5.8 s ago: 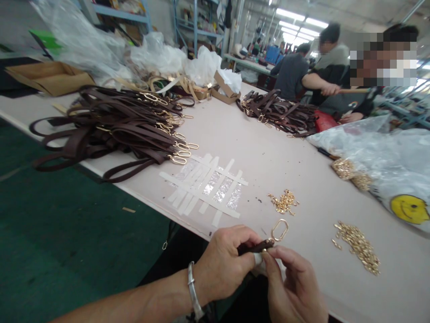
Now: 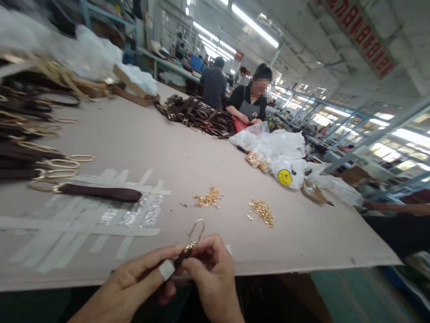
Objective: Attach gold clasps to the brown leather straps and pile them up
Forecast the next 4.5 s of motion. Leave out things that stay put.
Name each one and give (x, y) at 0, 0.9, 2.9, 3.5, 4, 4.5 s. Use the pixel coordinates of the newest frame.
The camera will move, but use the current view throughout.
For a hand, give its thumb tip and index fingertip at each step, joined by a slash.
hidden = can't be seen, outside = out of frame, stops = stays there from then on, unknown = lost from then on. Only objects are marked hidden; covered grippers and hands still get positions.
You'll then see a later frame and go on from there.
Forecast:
brown leather strap with gold clasp: (177, 262) (161, 256) hidden hidden hidden hidden
brown leather strap with gold clasp: (97, 192) (97, 192) (97, 192) (107, 195) (45, 234) (53, 250)
right hand: (183, 263)/(193, 256) (248, 218)/(245, 214) unknown

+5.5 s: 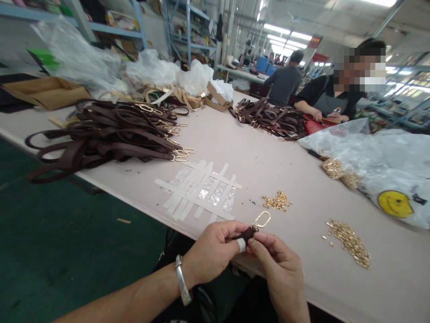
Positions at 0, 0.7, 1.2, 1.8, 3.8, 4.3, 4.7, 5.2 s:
left hand: (253, 245)/(263, 236) (244, 252)/(264, 246) (257, 245)/(266, 238) (257, 259)/(260, 246) (205, 192)/(211, 187) unknown
right hand: (254, 242)/(251, 240) (256, 248)/(260, 251) (324, 237)/(321, 231) (325, 237)/(323, 234) unknown

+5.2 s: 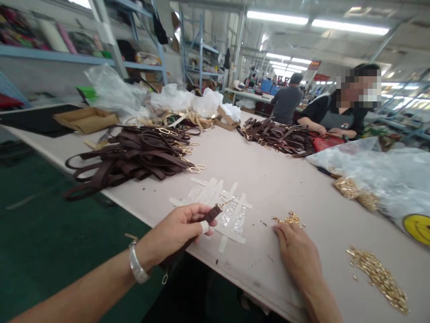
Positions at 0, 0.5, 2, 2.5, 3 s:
brown leather strap with gold clasp: (205, 221) (238, 241) hidden hidden (263, 272)
left hand: (211, 230)/(216, 219) (243, 255)/(238, 239) unknown
right hand: (278, 229)/(275, 233) (284, 229)/(277, 229) (297, 283)/(298, 278) (364, 276)/(349, 266) (356, 271)/(348, 267)

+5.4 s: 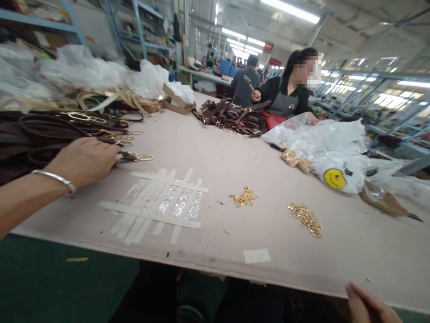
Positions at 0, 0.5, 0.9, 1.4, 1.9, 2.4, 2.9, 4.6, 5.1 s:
brown leather strap with gold clasp: (121, 156) (153, 208) (167, 220) (184, 234) (189, 243) (206, 249) (205, 253) (211, 259) hidden
brown leather strap with gold clasp: hidden hidden hidden hidden (107, 158) (107, 158) (107, 158) (107, 158) (120, 156)
left hand: (121, 159)/(116, 163) (165, 214)/(174, 213) unknown

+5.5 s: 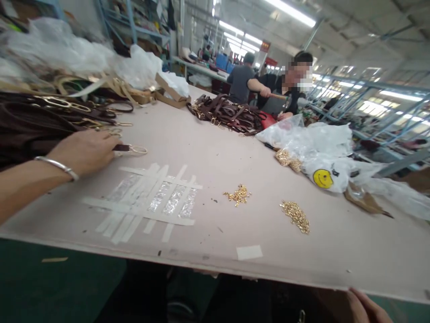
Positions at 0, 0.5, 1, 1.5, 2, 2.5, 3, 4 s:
brown leather strap with gold clasp: (116, 147) (175, 205) (188, 214) (193, 221) (204, 236) (204, 244) (206, 248) (209, 237)
left hand: (122, 148)/(119, 152) (175, 214)/(179, 208) (191, 227)/(196, 213) (193, 236)/(198, 221) (202, 252)/(214, 239) (205, 255)/(220, 238) (210, 257)/(223, 238) (208, 251)/(213, 242)

